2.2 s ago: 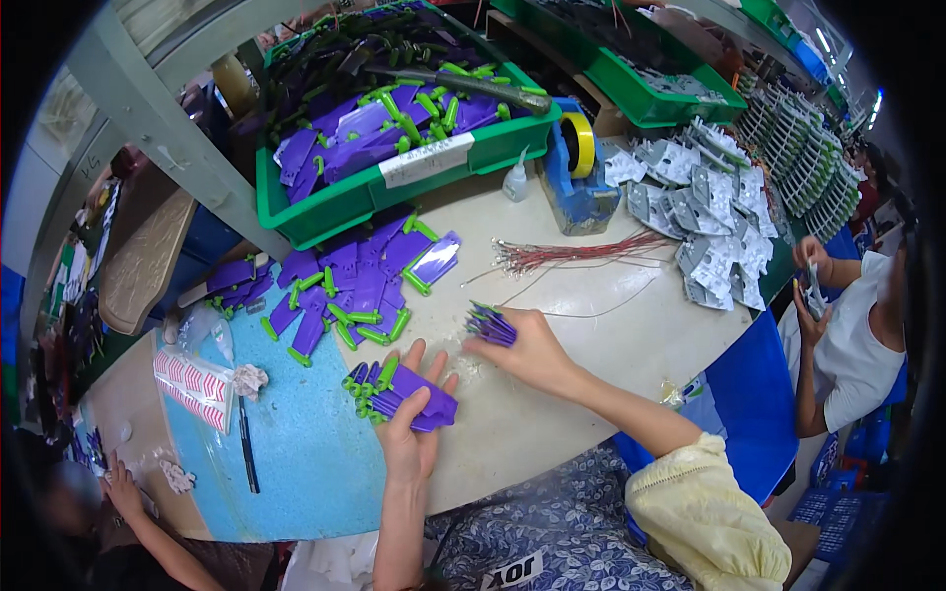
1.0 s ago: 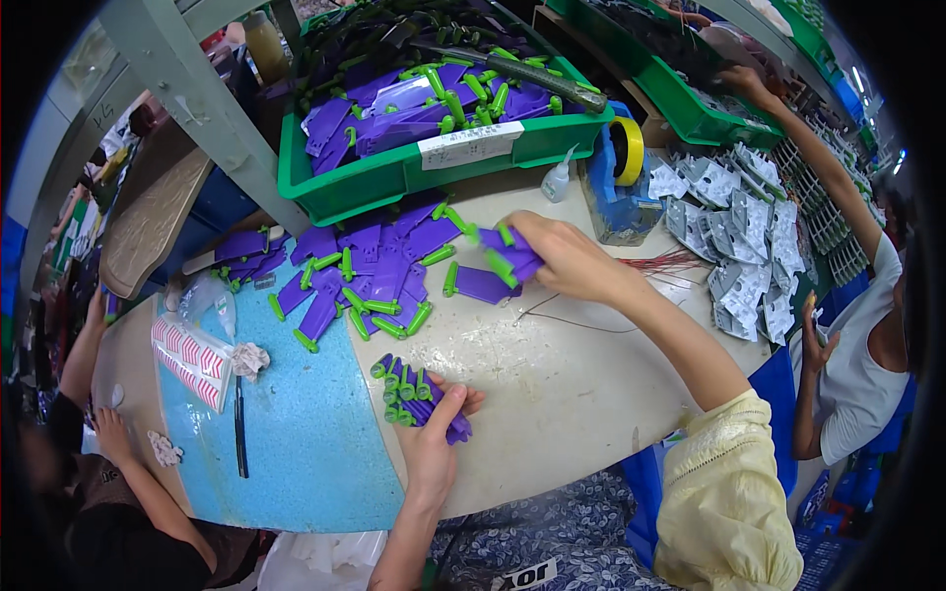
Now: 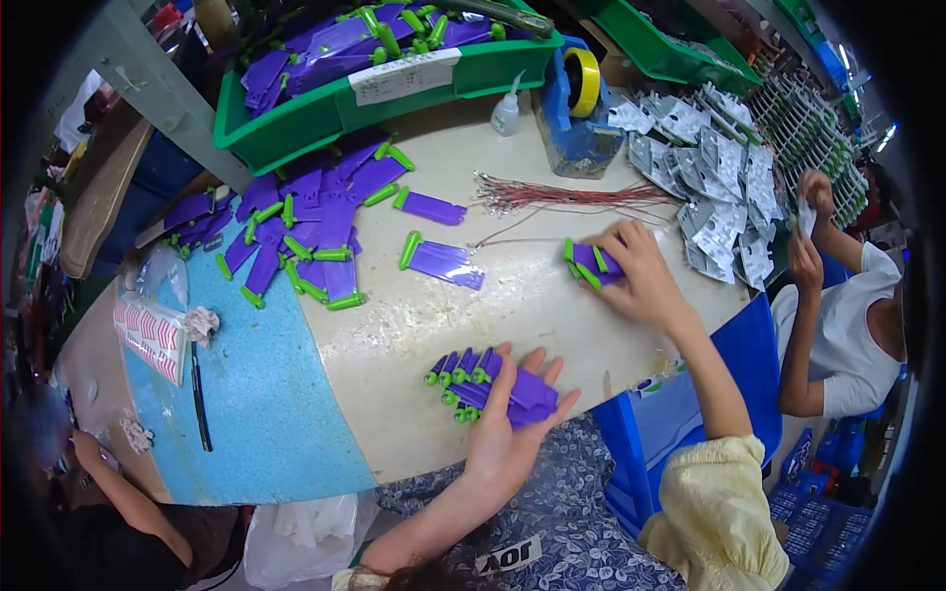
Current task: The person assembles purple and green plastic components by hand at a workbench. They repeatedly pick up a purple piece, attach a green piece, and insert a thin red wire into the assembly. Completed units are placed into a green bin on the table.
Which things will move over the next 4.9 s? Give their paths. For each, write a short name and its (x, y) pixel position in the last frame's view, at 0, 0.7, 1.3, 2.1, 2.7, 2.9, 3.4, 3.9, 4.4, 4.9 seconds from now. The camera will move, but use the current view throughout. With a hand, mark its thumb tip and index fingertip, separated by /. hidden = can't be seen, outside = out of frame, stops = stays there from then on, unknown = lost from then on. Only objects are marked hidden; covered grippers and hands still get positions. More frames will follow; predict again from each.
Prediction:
large stack of purple and green pieces: (495, 389) (511, 341) (496, 366) stops
purple piece with green tip: (440, 262) (440, 262) (406, 266) (396, 352) (421, 287) (416, 291) (457, 322) hidden hidden hidden
purple piece with green tip: (430, 207) (430, 207) (430, 207) (442, 215) (626, 277) (628, 285) (641, 288) stops
purple piece with green tip: hidden hidden hidden hidden (613, 225) (613, 225) (609, 216) (612, 217) (610, 266) (600, 277)
left hand: (500, 356)/(523, 352) (514, 359)/(514, 315) (409, 331)/(381, 292) (370, 300)/(404, 295) (408, 248)/(415, 228) (422, 269)/(407, 241) (453, 333)/(455, 320) (546, 301)/(544, 276) (589, 289)/(596, 273) (574, 298)/(586, 283)
right hand: (596, 291)/(594, 250) (601, 260)/(609, 219) (433, 291)/(434, 287) (460, 219)/(458, 205) (621, 284)/(624, 261) (611, 302)/(623, 258) (621, 250)/(623, 228) (624, 236)/(616, 218) (605, 305)/(610, 291) (599, 315)/(602, 301)

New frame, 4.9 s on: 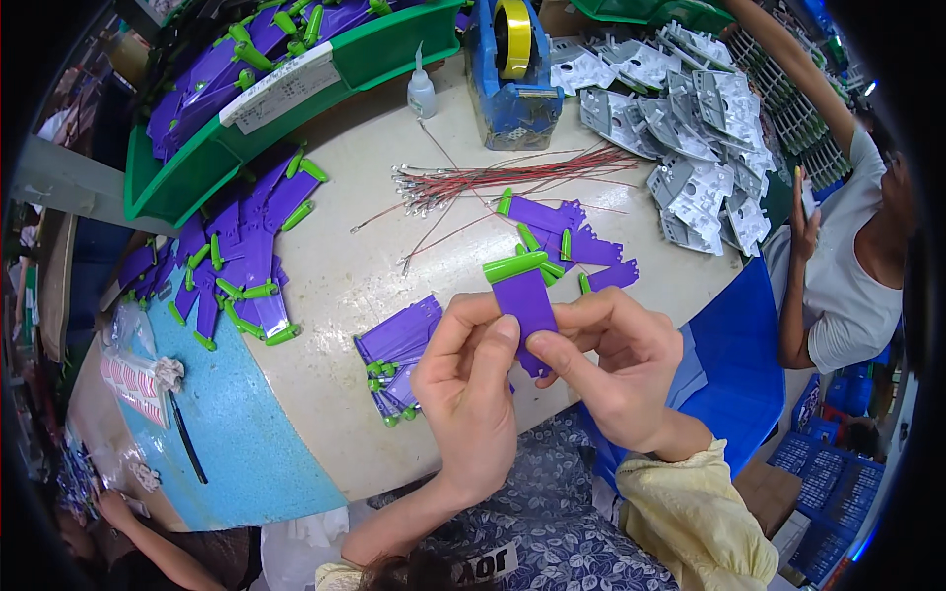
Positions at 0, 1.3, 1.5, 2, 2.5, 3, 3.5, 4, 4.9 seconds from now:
purple piece with green tip: (525, 303) (409, 380) (394, 379) (249, 425) (235, 438) (236, 440) (234, 436) (236, 436) (447, 330)
white nail file stick: hidden hidden hidden (115, 288) (118, 376) (279, 422) (270, 413) (275, 415) (145, 274)
left hand: (500, 324)/(516, 302) (391, 376)/(390, 393) (382, 388)/(381, 395) (252, 441)/(258, 414) (244, 450)/(250, 418) (246, 456)/(251, 422) (250, 456)/(257, 424) (248, 456)/(256, 421) (372, 407)/(377, 387)
right hand: (535, 339)/(540, 321) (427, 387)/(419, 351) (414, 391)/(403, 356) (143, 298)/(136, 277) (135, 378)/(120, 377) (295, 430)/(243, 421) (288, 431)/(240, 423) (292, 442)/(245, 428) (483, 309)/(467, 303)

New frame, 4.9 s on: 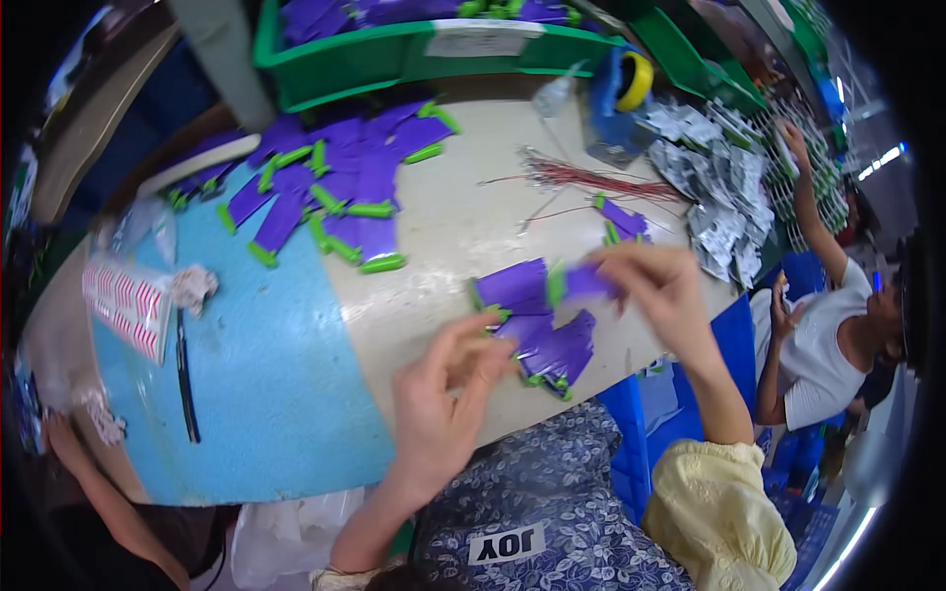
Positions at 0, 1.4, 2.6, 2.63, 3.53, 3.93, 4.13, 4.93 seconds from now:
handful of purple and green pieces: hidden (387, 253) (423, 249) (427, 247) (360, 240) (521, 242) (536, 283) (543, 285)
few purple and green pieces: hidden (430, 200) (494, 246) (499, 259) (494, 222) (574, 305) (640, 243) (639, 223)
left hand: (501, 345)/(501, 328) (399, 233)/(359, 212) (404, 200)/(436, 196) (406, 203)/(435, 198) (431, 224)/(419, 220) (566, 221)/(563, 234) (557, 244)/(567, 264) (527, 288)/(535, 270)
right hand: (606, 273)/(589, 268) (446, 217)/(457, 187) (456, 292)/(473, 273) (459, 297)/(476, 269) (469, 241)/(464, 234) (573, 289)/(573, 235) (631, 260)/(628, 212) (622, 150)/(633, 135)

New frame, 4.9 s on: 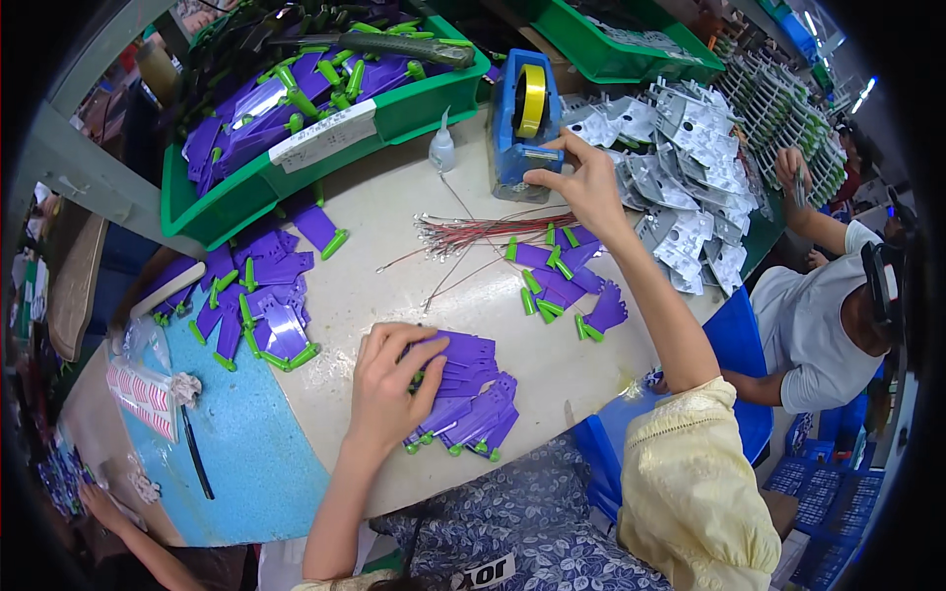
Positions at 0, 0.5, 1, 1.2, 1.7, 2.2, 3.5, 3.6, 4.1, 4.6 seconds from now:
purple piece with green tip: hidden (440, 374) (427, 325) (419, 318) (420, 312) (412, 315) (425, 297) (427, 296) (433, 293) (419, 293)
thin red wire with LED: (467, 276) (467, 276) (426, 284) (425, 286) (424, 292) (419, 292) (434, 291) (436, 291) (486, 266) (463, 265)
blue tape dispenser with yellow tape: (526, 127) (519, 148) stops
left hand: (435, 360)/(440, 342) (429, 390)/(431, 372) (421, 350)/(412, 318) (428, 345)/(407, 303) (430, 341)/(407, 297) (433, 341)/(408, 298) (428, 346)/(406, 330) (428, 348)/(407, 332) (433, 347)/(412, 328) (435, 336)/(416, 272)
right hand: (534, 177)/(545, 155) (532, 208)/(541, 176) (437, 286)/(439, 284) (437, 321)/(438, 316) (435, 328)/(432, 319) (429, 323)/(426, 317) (452, 279)/(455, 275) (452, 280)/(456, 273) (557, 140)/(562, 163) (461, 312)/(449, 306)

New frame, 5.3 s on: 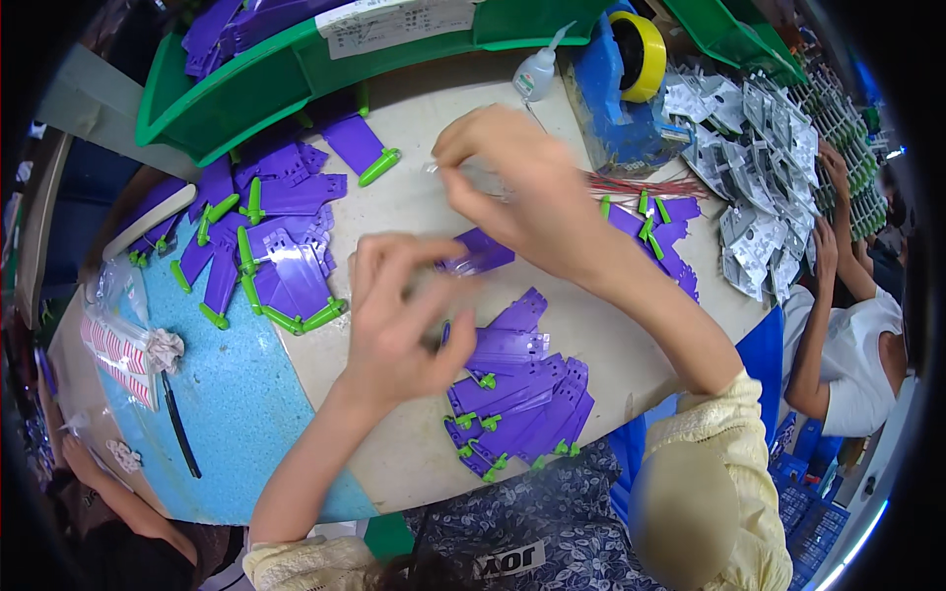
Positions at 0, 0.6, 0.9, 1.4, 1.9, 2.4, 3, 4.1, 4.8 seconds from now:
purple piece with green tip: (473, 254) (460, 209) stops
purple piece with green tip: (500, 349) (493, 280) (499, 275) (494, 277) (492, 275) (514, 256) (520, 245) (521, 247) (472, 243)
thin red wire with LED: (521, 218) (487, 215) (487, 215) (487, 215) (487, 215) (487, 215) (487, 215) (487, 215) hidden
thin red wire with LED: (451, 168) (489, 272) (494, 290) (492, 285) (507, 272) (522, 260) (532, 245) (573, 222) (488, 235)
left hand: (468, 316)/(477, 279) (492, 313)/(484, 240) (494, 311)/(481, 243) (498, 307)/(481, 258) (498, 305)/(478, 264) (498, 312)/(475, 292) (501, 311)/(488, 287) (502, 309)/(506, 258) (458, 281)/(469, 235)
right hand: (473, 177)/(467, 162) (504, 276)/(500, 270) (508, 302)/(496, 292) (502, 292)/(487, 281) (502, 291)/(492, 285) (540, 242)/(547, 239) (566, 199)/(578, 195) (530, 286)/(512, 267) (487, 177)/(490, 176)

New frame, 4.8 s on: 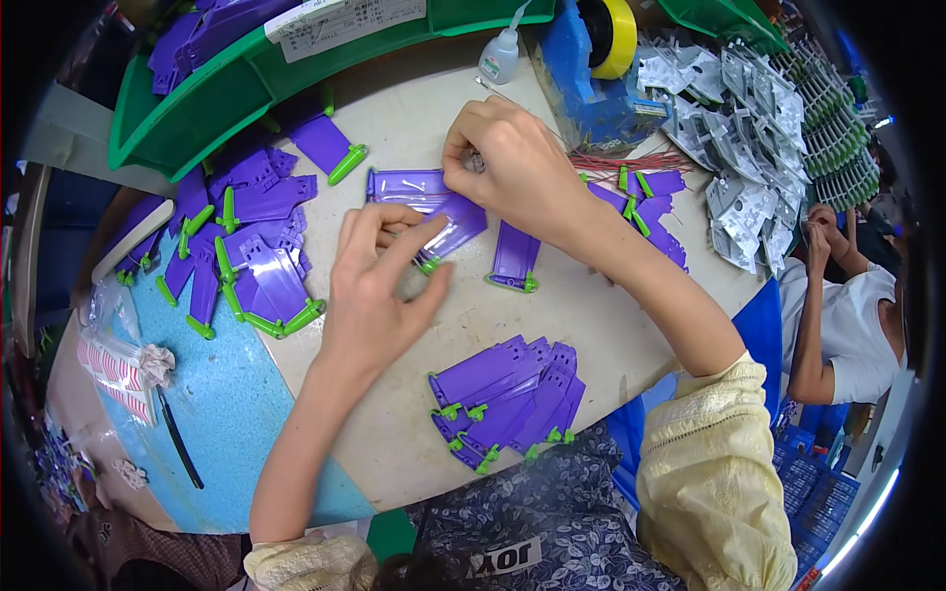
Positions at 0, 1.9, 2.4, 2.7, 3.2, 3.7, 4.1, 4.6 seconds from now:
purple piece with green tip: (448, 230) (439, 209) stops
purple piece with green tip: (514, 256) (494, 264) (478, 272) (476, 272) (480, 268) stops
thin red wire with LED: (466, 222) (472, 203) stops
thin red wire with LED: (476, 160) (524, 264) (612, 357) (595, 345) (587, 347) (593, 345) stops
left hand: (438, 271)/(445, 223) (484, 302)/(465, 260) (475, 301)/(458, 247) (475, 297)/(462, 247) (472, 297)/(454, 256) (466, 292)/(449, 269) (473, 299)/(457, 279) (474, 300)/(457, 279)
right hand: (461, 163)/(464, 162) (534, 273)/(532, 260) (495, 294)/(490, 285) (479, 283)/(481, 283) (484, 270)/(487, 259) (484, 263)/(481, 254) (491, 271)/(486, 263) (490, 273)/(478, 266)

